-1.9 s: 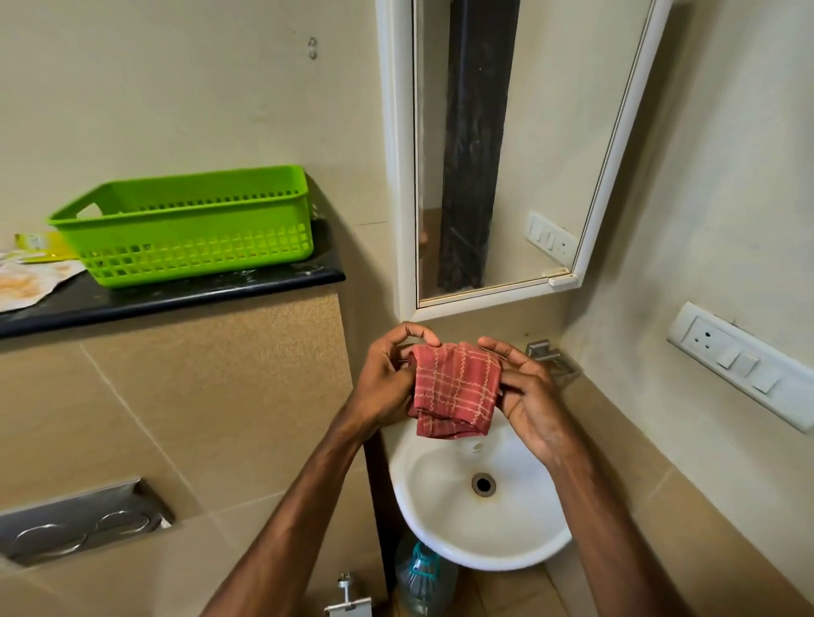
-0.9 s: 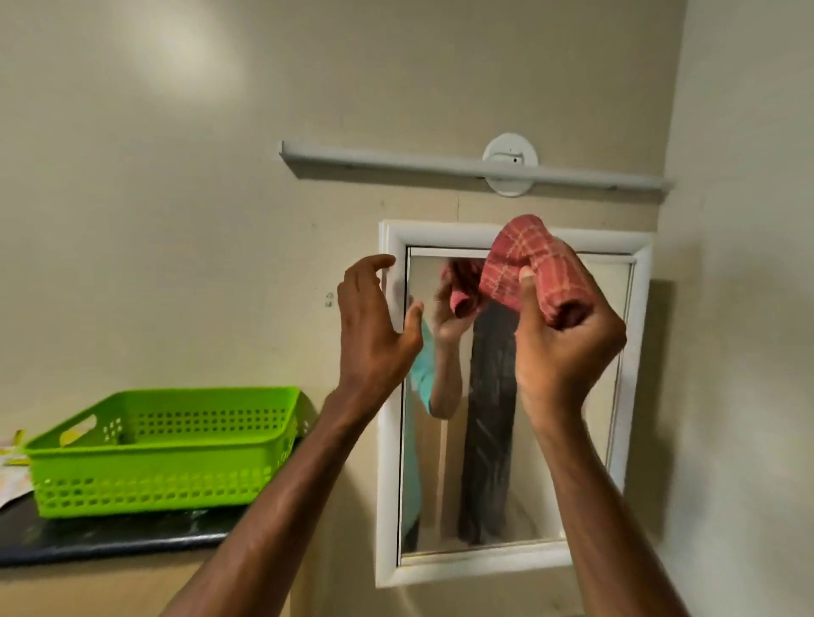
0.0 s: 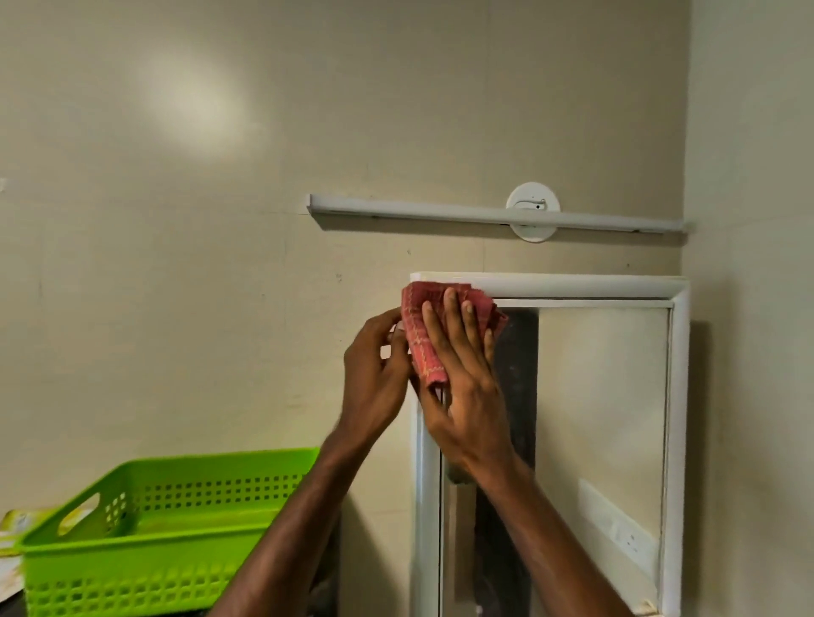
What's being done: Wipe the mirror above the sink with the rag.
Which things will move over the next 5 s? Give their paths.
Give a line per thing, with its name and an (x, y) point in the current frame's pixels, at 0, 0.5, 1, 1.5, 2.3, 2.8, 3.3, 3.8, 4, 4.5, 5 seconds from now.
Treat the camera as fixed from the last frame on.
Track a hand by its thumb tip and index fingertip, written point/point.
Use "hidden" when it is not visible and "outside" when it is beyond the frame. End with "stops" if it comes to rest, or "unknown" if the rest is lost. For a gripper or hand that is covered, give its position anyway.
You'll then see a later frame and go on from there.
red checked rag: (445, 324) (457, 332) (571, 333) (625, 340) (657, 344) (658, 337) (663, 348) (636, 391) (555, 400) (580, 400) (545, 413)
left hand: (401, 324)/(410, 303) (421, 332)/(417, 300) (430, 358)/(410, 300) (465, 364)/(493, 296) (510, 363)/(533, 315) (508, 363)/(532, 317) (507, 354)/(536, 315) (435, 362)/(458, 319) (433, 364)/(423, 315) (438, 368)/(417, 325) (433, 369)/(415, 327)
right hand: (413, 362)/(439, 305) (431, 361)/(452, 305) (537, 348)/(577, 306) (602, 356)/(637, 316) (634, 356)/(664, 315) (636, 348)/(668, 308) (638, 360)/(669, 324) (609, 397)/(652, 363) (525, 419)/(555, 375) (549, 415)/(586, 376) (518, 432)/(551, 388)

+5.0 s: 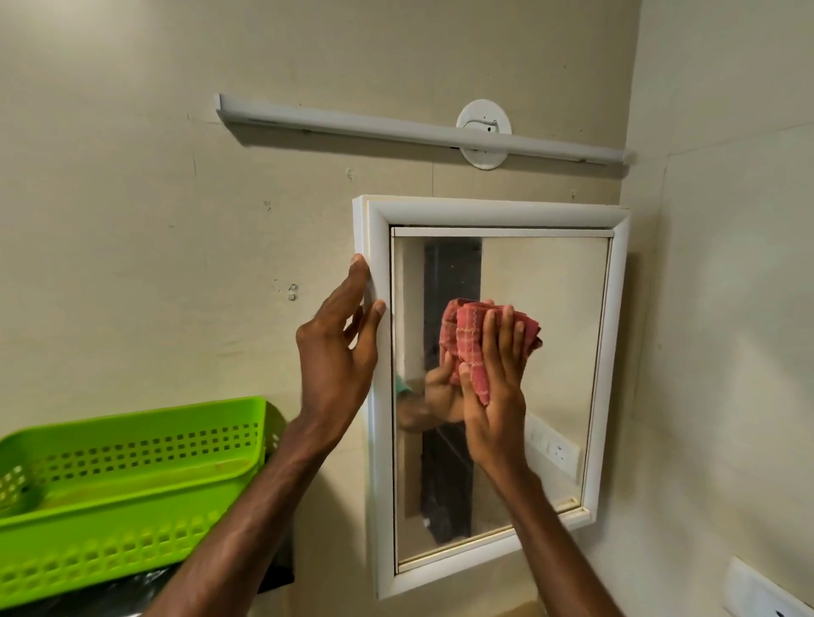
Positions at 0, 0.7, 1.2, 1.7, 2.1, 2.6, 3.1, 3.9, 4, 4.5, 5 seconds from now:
red checked rag: (492, 343) (395, 277) (410, 432) (514, 392) (431, 425) (547, 398) (487, 427) (567, 407) (584, 401) (585, 404) (580, 464)
left hand: (380, 304)/(359, 259) (345, 295)/(356, 262) (383, 347)/(351, 277) (375, 362)/(354, 291) (375, 373)/(355, 302) (381, 385)/(360, 316) (418, 417)/(395, 345) (407, 420)/(419, 350) (408, 420)/(418, 354) (410, 413)/(416, 353) (406, 412)/(409, 360)
right hand: (466, 364)/(499, 320) (377, 305)/(399, 249) (395, 458)/(402, 403) (483, 405)/(527, 364) (414, 451)/(425, 400) (515, 403)/(562, 375) (469, 454)/(491, 403) (544, 420)/(578, 380) (562, 409)/(601, 372) (561, 414)/(596, 380) (556, 467)/(595, 443)

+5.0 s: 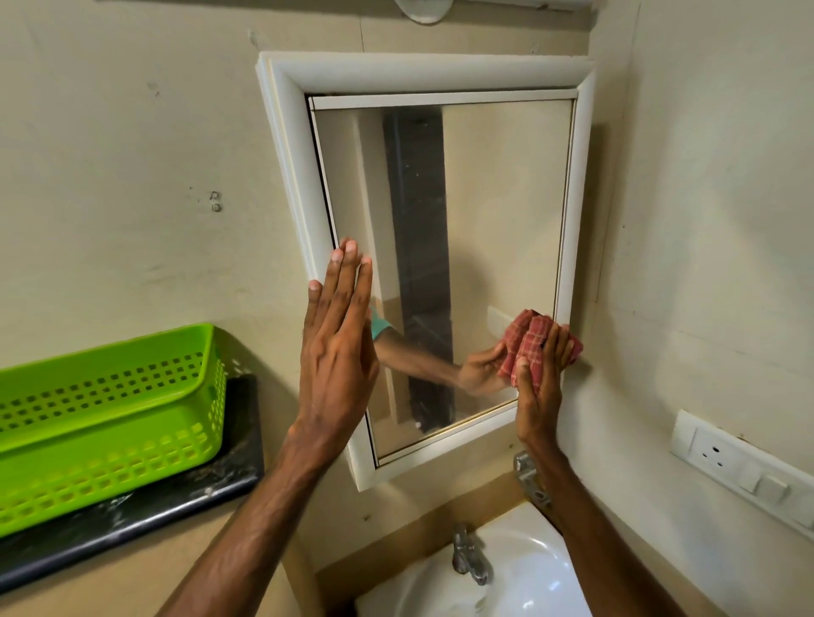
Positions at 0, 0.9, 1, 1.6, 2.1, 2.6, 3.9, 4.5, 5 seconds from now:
red checked rag: (544, 349) (447, 373) (403, 409) (396, 457) (481, 426) (515, 400) (543, 377) (542, 389) (505, 407)
left hand: (361, 316)/(356, 260) (331, 371)/(331, 287) (351, 372)/(331, 288) (345, 404)/(345, 320) (379, 382)/(358, 328) (401, 414)/(405, 343) (411, 418)/(419, 342) (404, 418)/(412, 344) (403, 420)/(413, 349)
right hand: (522, 354)/(559, 328) (420, 391)/(452, 348) (373, 436)/(396, 383) (373, 496)/(375, 444) (461, 447)/(485, 407) (496, 421)/(521, 380) (529, 388)/(558, 365) (531, 386)/(551, 377) (486, 420)/(522, 400)

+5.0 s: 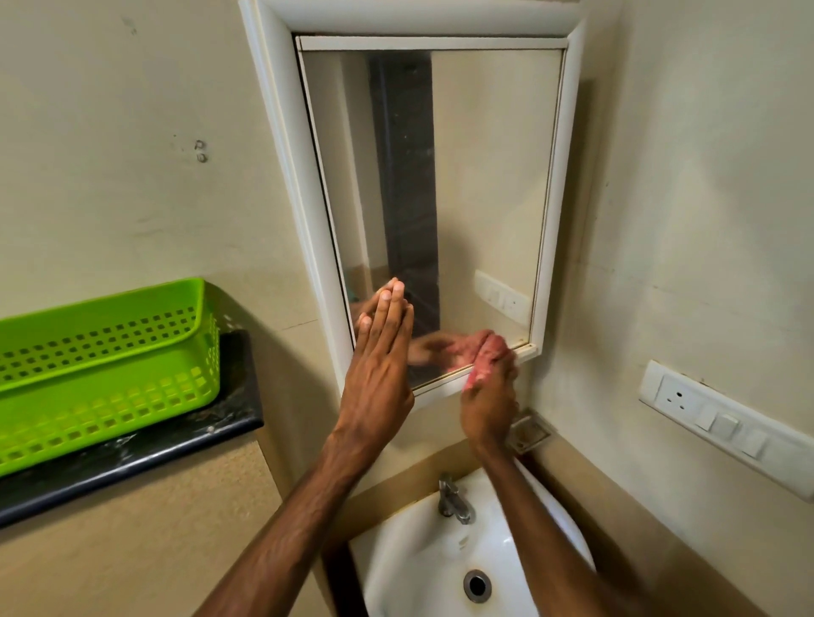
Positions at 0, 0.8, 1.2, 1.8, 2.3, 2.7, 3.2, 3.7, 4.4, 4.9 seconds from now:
red checked rag: (491, 360) (396, 408) (367, 443) (393, 268) (398, 326) (513, 311) (514, 304) (453, 253) (525, 183) (527, 122)
left hand: (394, 370)/(404, 301) (353, 370)/(323, 311) (348, 385)/(315, 313) (335, 374)/(317, 313) (350, 366)/(313, 313) (344, 365)/(310, 311) (349, 377)/(315, 310) (330, 347)/(302, 280) (333, 246)/(286, 189) (304, 198)/(278, 149)
right hand: (473, 373)/(507, 353) (389, 440)/(410, 389) (355, 440)/(375, 402) (387, 294)/(400, 240) (396, 357)/(396, 313) (510, 310)/(526, 292) (509, 320)/(519, 285) (468, 276)/(464, 236) (526, 215)/(549, 159) (529, 157)/(558, 95)

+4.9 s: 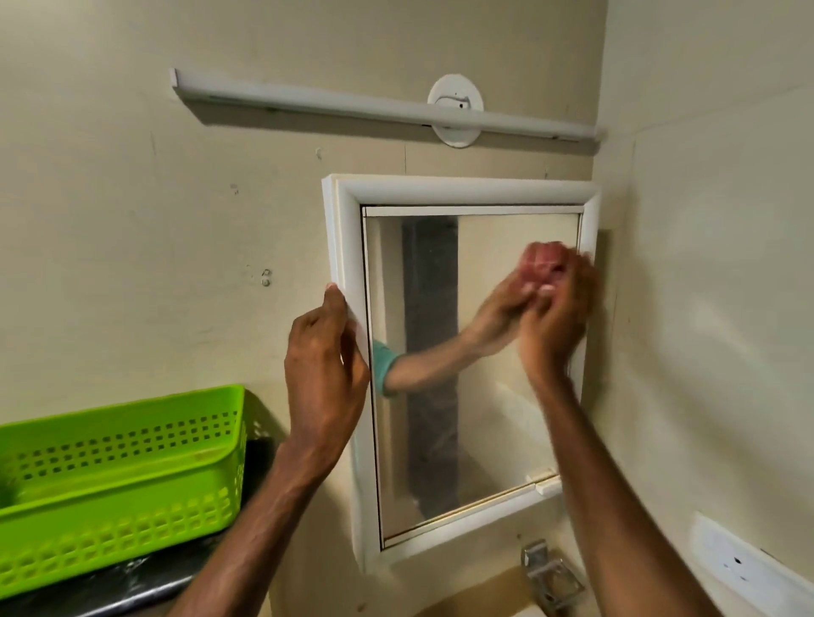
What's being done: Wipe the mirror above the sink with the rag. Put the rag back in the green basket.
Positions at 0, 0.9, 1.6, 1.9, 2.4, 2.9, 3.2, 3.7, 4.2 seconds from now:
red checked rag: (551, 270) (565, 245) (465, 351) (309, 340) (147, 383) (139, 398) (141, 399) (158, 405) (143, 493)
left hand: (350, 330)/(333, 287) (360, 344)/(333, 289) (346, 347)/(337, 299) (231, 344)/(242, 299) (42, 398)/(45, 370) (86, 388)/(87, 397) (107, 358)/(96, 391) (124, 343)/(140, 371) (111, 386)/(75, 409)
right hand: (553, 298)/(579, 251) (568, 264)/(587, 216) (457, 344)/(473, 310) (306, 328)/(320, 292) (155, 348)/(162, 349) (166, 350)/(153, 354) (183, 356)/(162, 347) (158, 409)/(145, 361) (207, 539)/(160, 450)

